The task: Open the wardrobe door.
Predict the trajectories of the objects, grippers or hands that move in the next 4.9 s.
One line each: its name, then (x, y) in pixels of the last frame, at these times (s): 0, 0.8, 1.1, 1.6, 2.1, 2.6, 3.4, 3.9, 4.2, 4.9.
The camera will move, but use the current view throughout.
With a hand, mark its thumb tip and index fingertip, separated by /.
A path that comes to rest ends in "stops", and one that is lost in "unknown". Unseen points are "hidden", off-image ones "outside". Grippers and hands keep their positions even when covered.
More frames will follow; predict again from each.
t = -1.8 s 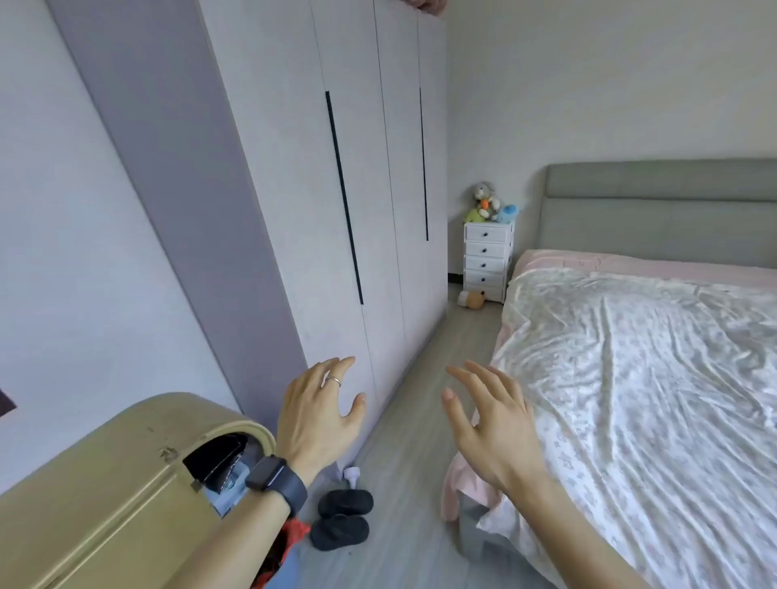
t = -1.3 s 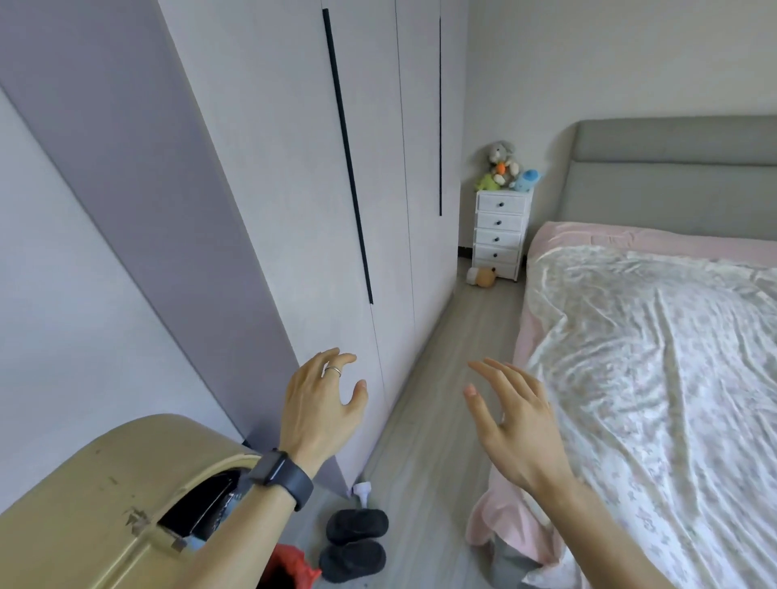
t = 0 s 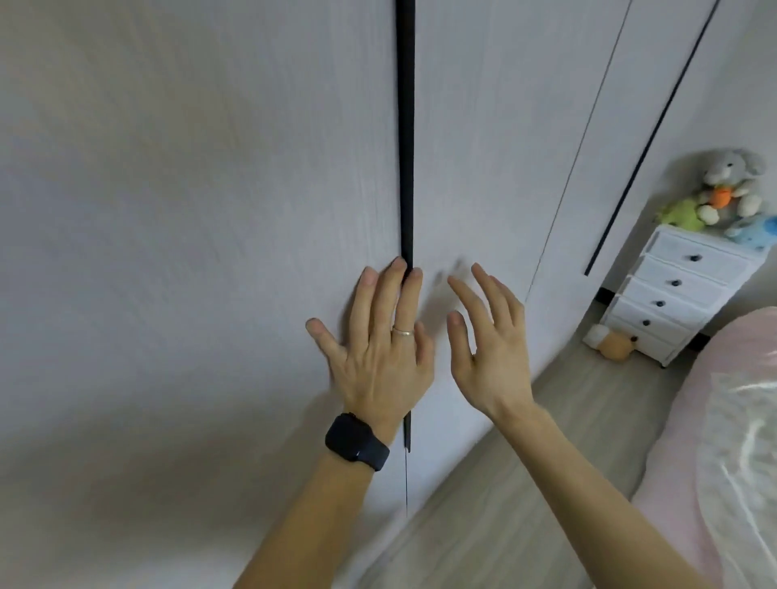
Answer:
wardrobe door with long black handle: (212, 267) (179, 262) (216, 310) (368, 332) (592, 405) outside hidden hidden hidden hidden
plain wardrobe door: (492, 219) (492, 219) (492, 219) (492, 219) (492, 219) (492, 219) (492, 219) (492, 219) (492, 219) (446, 134)
left hand: (405, 319)/(403, 269) (400, 297)/(384, 293) (401, 308)/(391, 316) (471, 349)/(465, 350) (572, 472)/(542, 473) outside unknown
right hand: (457, 312)/(455, 278) (422, 280)/(430, 233) (422, 281)/(432, 234) (463, 352)/(433, 333) (527, 486)/(506, 466) outside outside (508, 578)/(463, 588) (480, 345)/(450, 298) (482, 317)/(480, 246)

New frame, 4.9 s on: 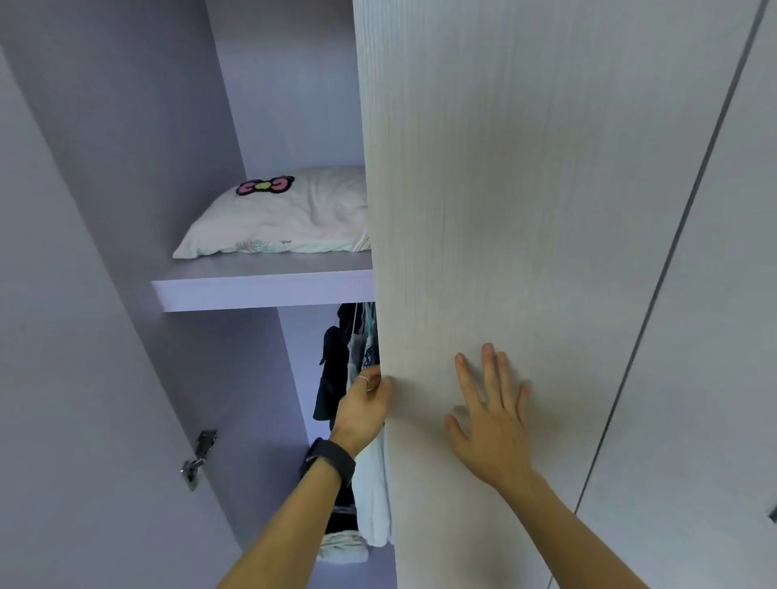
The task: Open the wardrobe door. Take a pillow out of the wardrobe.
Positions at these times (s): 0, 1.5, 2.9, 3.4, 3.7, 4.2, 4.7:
plain wardrobe door: (522, 267) outside (734, 449) stops
pale pink pillow with bow: (291, 216) (291, 216) (291, 216) (291, 216) (291, 216) (400, 197) (412, 255)
left hand: (389, 376)/(387, 369) outside (423, 431)/(433, 406) (317, 263)/(325, 234) (300, 210)/(288, 200) (347, 190)/(302, 210) (284, 270)/(250, 237)
right hand: (451, 420)/(466, 357) outside (490, 447)/(496, 417) (411, 274)/(413, 245) (405, 186)/(411, 167) (376, 193)/(381, 189) (305, 240)/(324, 247)

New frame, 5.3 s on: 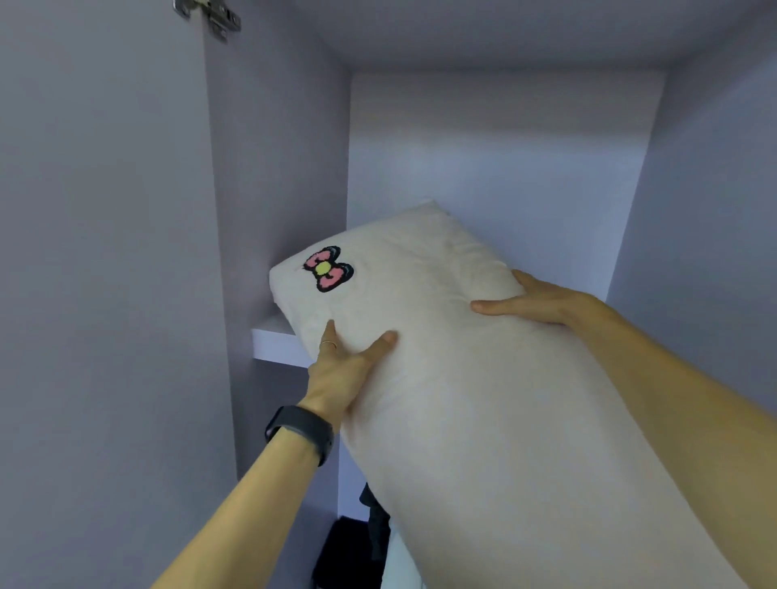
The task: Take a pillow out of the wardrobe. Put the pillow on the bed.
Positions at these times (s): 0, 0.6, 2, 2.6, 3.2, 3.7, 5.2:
pale pink pillow with bow: (486, 413) (436, 393) hidden hidden hidden hidden hidden
left hand: (395, 328)/(335, 316) (397, 352)/(322, 316) unknown
right hand: (469, 303)/(505, 272) (469, 384)/(545, 324) unknown

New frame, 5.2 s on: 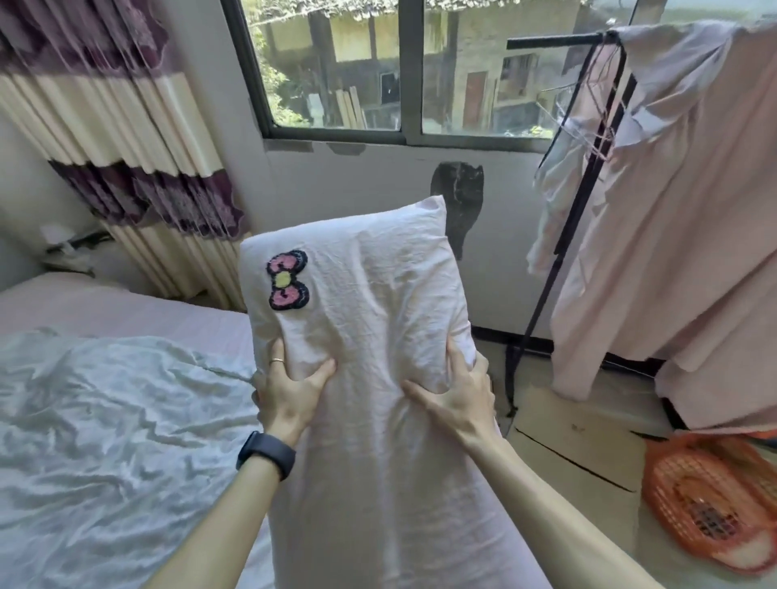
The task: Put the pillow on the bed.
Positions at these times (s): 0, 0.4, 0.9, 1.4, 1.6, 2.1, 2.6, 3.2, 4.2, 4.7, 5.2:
pale pink pillow with bow: (370, 407) (372, 301) (342, 231) (291, 191) (272, 186) (227, 177) (139, 179) (45, 185) outside outside outside
left hand: (332, 357)/(276, 337) (335, 271)/(285, 270) (309, 211)/(270, 214) (261, 178)/(226, 183) (245, 181)/(211, 185) (205, 180)/(174, 190) (113, 181)/(81, 184) (24, 189)/outside outside outside outside
right hand: (404, 381)/(445, 331) (392, 280)/(411, 244) (354, 207)/(363, 181) (301, 177)/(301, 153) (279, 173)/(276, 154) (229, 169)/(219, 153) (141, 174)/(136, 163) (46, 180)/(34, 170) outside outside (11, 271)/(8, 261)

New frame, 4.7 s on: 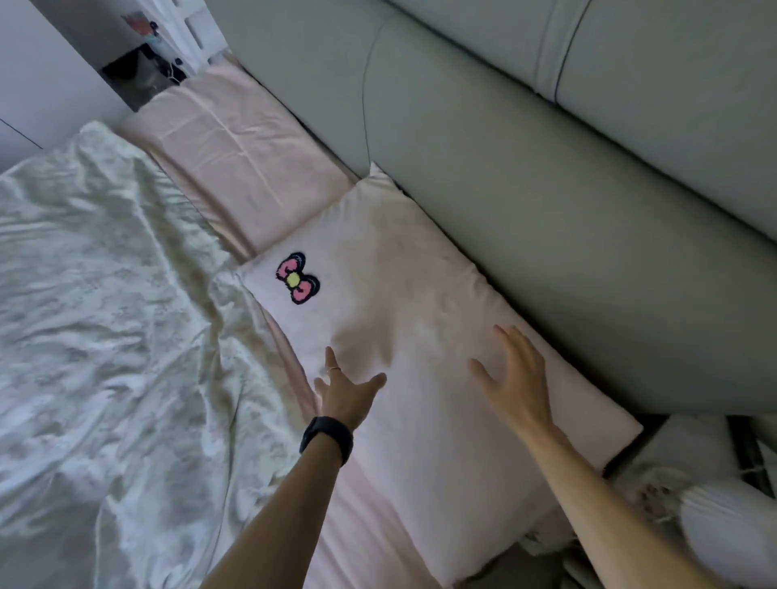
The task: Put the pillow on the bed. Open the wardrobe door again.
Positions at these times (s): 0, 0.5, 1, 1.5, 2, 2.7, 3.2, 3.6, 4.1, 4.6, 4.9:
pale pink pillow with bow: (431, 370) (425, 353) (431, 354) (423, 350) (431, 353) stops
left hand: (382, 375)/(327, 349) (402, 369)/(343, 346) (408, 366)/(376, 328) (396, 355)/(371, 324) (174, 406)/(147, 339) unknown
right hand: (472, 363)/(499, 332) (523, 422)/(590, 406) (526, 425)/(575, 402) (462, 416)/(490, 382) (246, 463)/(267, 396) unknown

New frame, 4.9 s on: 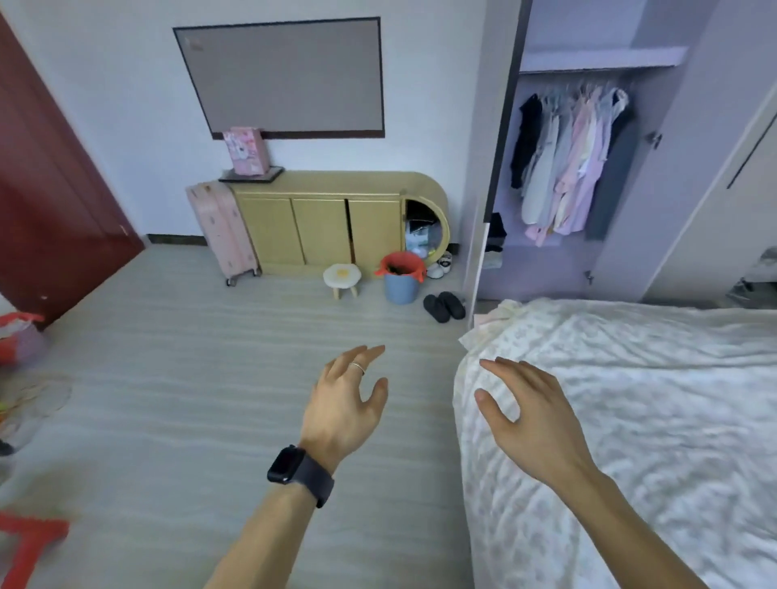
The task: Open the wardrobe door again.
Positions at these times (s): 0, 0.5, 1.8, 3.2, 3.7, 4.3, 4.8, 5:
left hand: (383, 376)/(382, 343) (374, 228)/(379, 213) (553, 144)/(566, 140) outside outside outside outside outside
right hand: (483, 394)/(483, 364) (434, 241)/(438, 227) (554, 151)/(570, 147) outside outside outside outside outside

